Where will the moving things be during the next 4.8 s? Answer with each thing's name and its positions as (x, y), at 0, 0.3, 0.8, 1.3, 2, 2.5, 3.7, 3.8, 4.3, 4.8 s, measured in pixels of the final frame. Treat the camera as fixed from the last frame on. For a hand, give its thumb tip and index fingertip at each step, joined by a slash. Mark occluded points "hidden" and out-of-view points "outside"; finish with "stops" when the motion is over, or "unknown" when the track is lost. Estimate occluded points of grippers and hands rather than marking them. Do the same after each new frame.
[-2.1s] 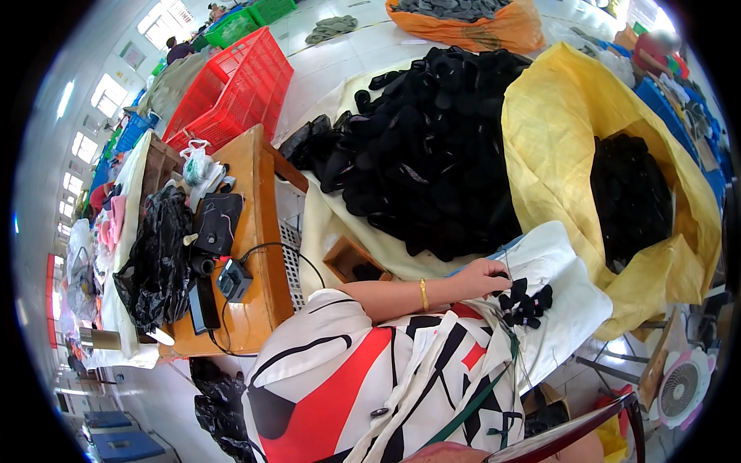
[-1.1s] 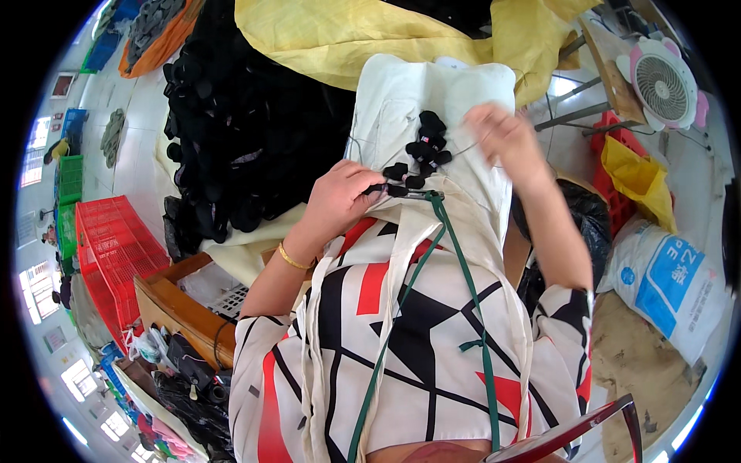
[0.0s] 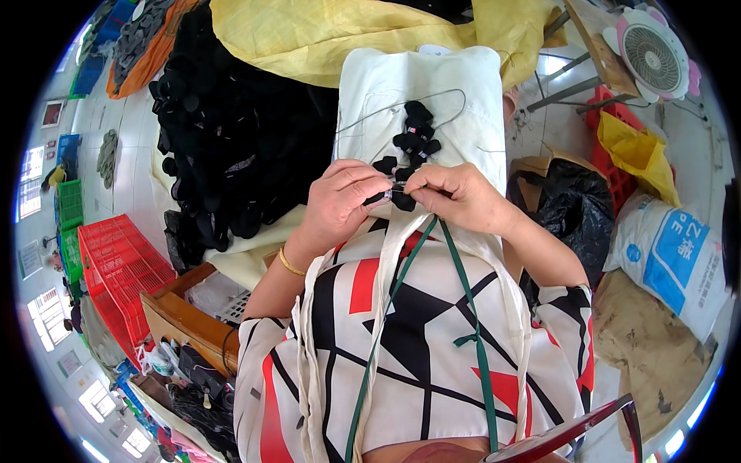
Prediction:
small black bow with pink centre: (391, 194) (391, 195) (390, 201) (394, 195) (384, 188) (352, 151) (396, 158) (398, 158) (427, 130) (434, 110)
sewing needle with black thread: (402, 186) (402, 186) (397, 188) (402, 183) (377, 194) (674, 172) (406, 155) (409, 155) (427, 130) (443, 107)
left hand: (385, 199)/(389, 183) (385, 201)/(389, 185) (389, 207)/(389, 191) (391, 205)/(391, 189) (390, 192)/(393, 176) (337, 159)/(346, 145) (398, 168)/(403, 164) (391, 163)/(395, 160) (285, 169)/(277, 172) (293, 147)/(288, 155)
right hand: (419, 196)/(412, 191) (419, 198)/(410, 193) (408, 202)/(404, 203) (405, 193)/(399, 185) (383, 201)/(386, 197) (691, 190)/(689, 199) (410, 159)/(407, 155) (413, 157)/(411, 154) (430, 119)/(426, 124) (441, 107)/(433, 113)

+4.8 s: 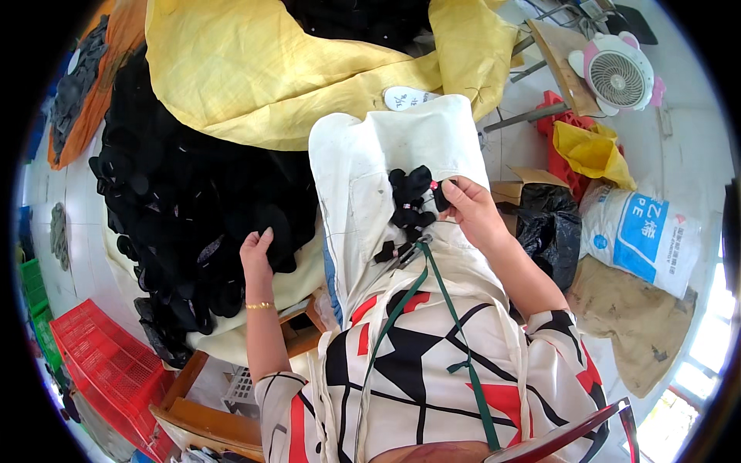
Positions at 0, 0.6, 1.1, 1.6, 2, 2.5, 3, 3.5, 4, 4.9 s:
small black bow with pink centre: (437, 188) (406, 195) hidden hidden hidden hidden hidden hidden hidden (417, 203)
black fabric slipper: (273, 235) (370, 221) (373, 211) (372, 211) (374, 211) (370, 211) (372, 214) (360, 223) (370, 218) (417, 203)
sewing needle with black thread: (446, 183) (415, 193) (407, 205) (392, 211) (393, 216) (391, 213) (388, 207) (385, 185) (550, 120) (609, 204)
left hand: (272, 231)/(269, 239) (387, 223)/(382, 212) (382, 208)/(377, 205) (379, 209)/(373, 202) (384, 213)/(378, 205) (379, 208)/(375, 208) (385, 209)/(386, 208) (381, 223)/(383, 216) (370, 219)/(373, 223) (422, 205)/(420, 196)
right hand: (445, 184)/(434, 189) (419, 206)/(409, 201) (414, 212)/(409, 213) (399, 219)/(398, 224) (399, 218)/(398, 224) (399, 218)/(396, 218) (396, 213)/(398, 211) (391, 190)/(390, 185) (573, 123)/(576, 130) (617, 200)/(616, 198)

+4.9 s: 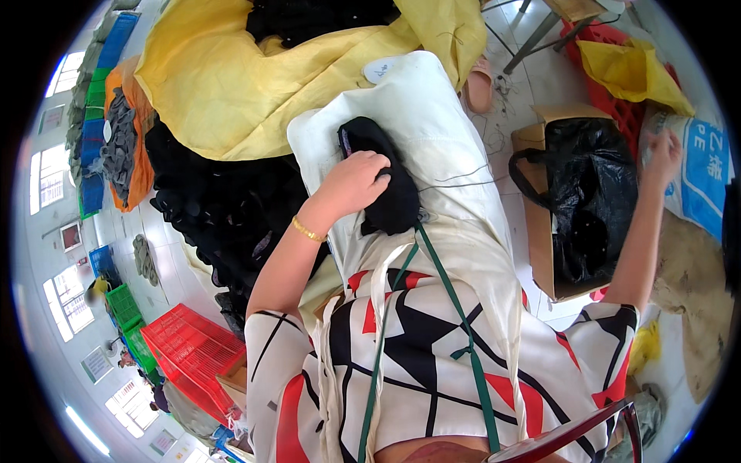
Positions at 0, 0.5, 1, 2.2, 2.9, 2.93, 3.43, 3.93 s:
small black bow with pink centre: (382, 176) (371, 191) (378, 194) (382, 198) (395, 198) stops
sewing needle with black thread: (655, 137) (415, 181) (432, 187) (390, 197) (409, 197) (409, 197) hidden hidden
left hand: (386, 177)/(387, 168) (385, 198)/(376, 189) (381, 195)/(381, 197) (368, 194)/(377, 196) (386, 200)/(388, 196) (387, 200)/(389, 196) (391, 200)/(394, 196) (394, 204)/(394, 200)
right hand: (664, 130)/(662, 127) (423, 201)/(426, 193) (444, 185)/(445, 184) (402, 204)/(396, 199) (403, 203)/(401, 207) (403, 203)/(401, 207) (396, 201)/(400, 199) (393, 192)/(395, 178)

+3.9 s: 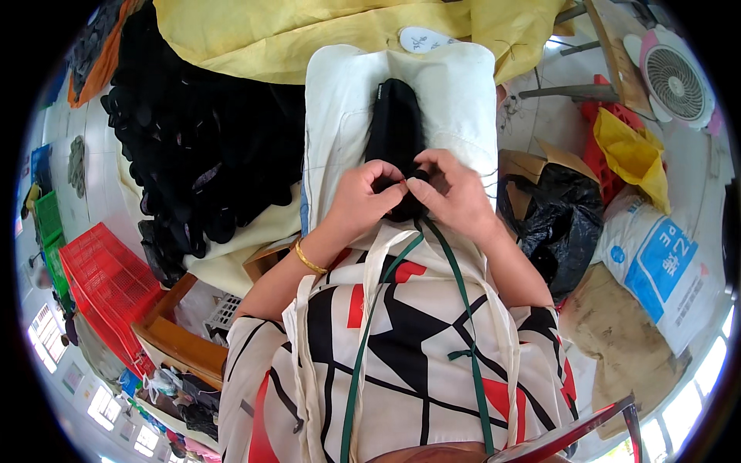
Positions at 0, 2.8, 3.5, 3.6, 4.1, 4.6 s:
small black bow with pink centre: (406, 181) (400, 189) (403, 195) (403, 194) (402, 195) hidden
sewing needle with black thread: hidden (681, 171) (409, 188) (408, 187) (404, 186) (381, 182)
left hand: (402, 188)/(401, 182) (397, 195)/(399, 187) (388, 210)/(399, 196) stops
right hand: (415, 179)/(420, 163) (663, 156)/(669, 147) (425, 193)/(416, 185) (426, 192)/(416, 184) (414, 187)/(411, 181) (395, 178)/(397, 173)

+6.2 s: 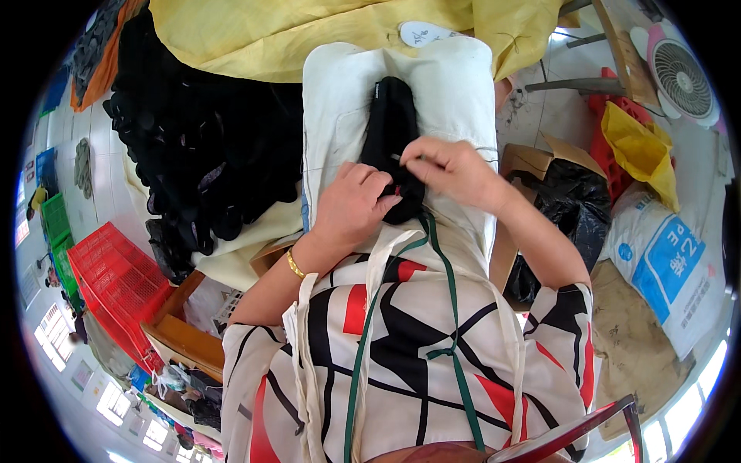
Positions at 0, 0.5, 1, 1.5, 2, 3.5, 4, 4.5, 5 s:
sewing needle with black thread: (397, 159) (411, 192) (408, 192) (402, 192) (385, 184) (423, 80) (417, 119) (412, 148) (408, 168)
right hand: (417, 167)/(411, 160) (428, 198)/(421, 191) (424, 202)/(421, 196) (417, 204)/(421, 198) (398, 184)/(404, 175) (439, 66)/(423, 89) unknown

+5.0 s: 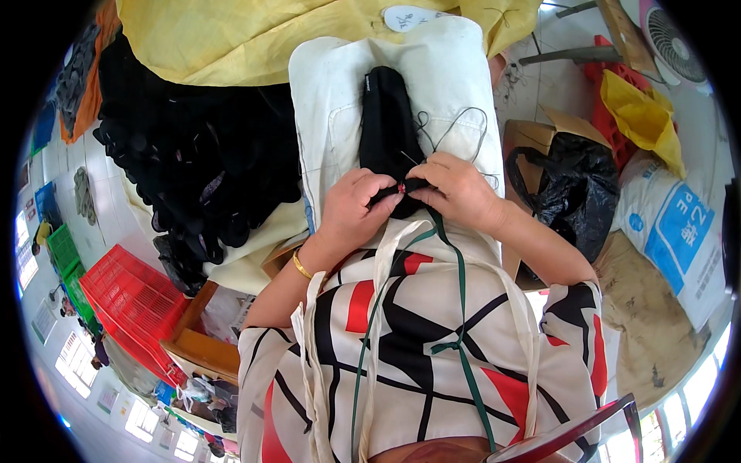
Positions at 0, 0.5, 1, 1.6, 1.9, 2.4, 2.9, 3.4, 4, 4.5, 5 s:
small black bow with pink centre: (401, 188) (402, 187) (403, 188) (404, 187) (402, 184) (402, 185) (403, 184) (402, 184) (403, 178) (386, 175) (311, 142)
black fabric slipper: (390, 139) (389, 138) (388, 138) (388, 138) (389, 138) (388, 137) (387, 137) (380, 140) (389, 145) (374, 137) (329, 184)
sewing needle with black thread: (409, 159) (413, 162) (414, 163) (417, 161) (419, 160) (422, 138) (396, 140) (367, 126) (372, 75) (468, 75) (558, 127)
left hand: (396, 197)/(392, 186) (396, 196)/(392, 184) (398, 197)/(392, 186) (397, 194)/(392, 186) (398, 191)/(392, 183) (397, 191)/(391, 184) (397, 189)/(392, 180) (399, 187)/(390, 180) (395, 187)/(379, 182) (363, 194)/(357, 182) (322, 110)/(329, 101)
right hand: (419, 195)/(414, 177) (418, 196)/(411, 179) (417, 197)/(412, 182) (415, 200)/(417, 184) (435, 178)/(433, 167) (440, 150)/(442, 146) (425, 161)/(419, 153) (381, 99)/(387, 129) (380, 64)/(381, 93) (480, 73)/(477, 72) (566, 129)/(574, 128)

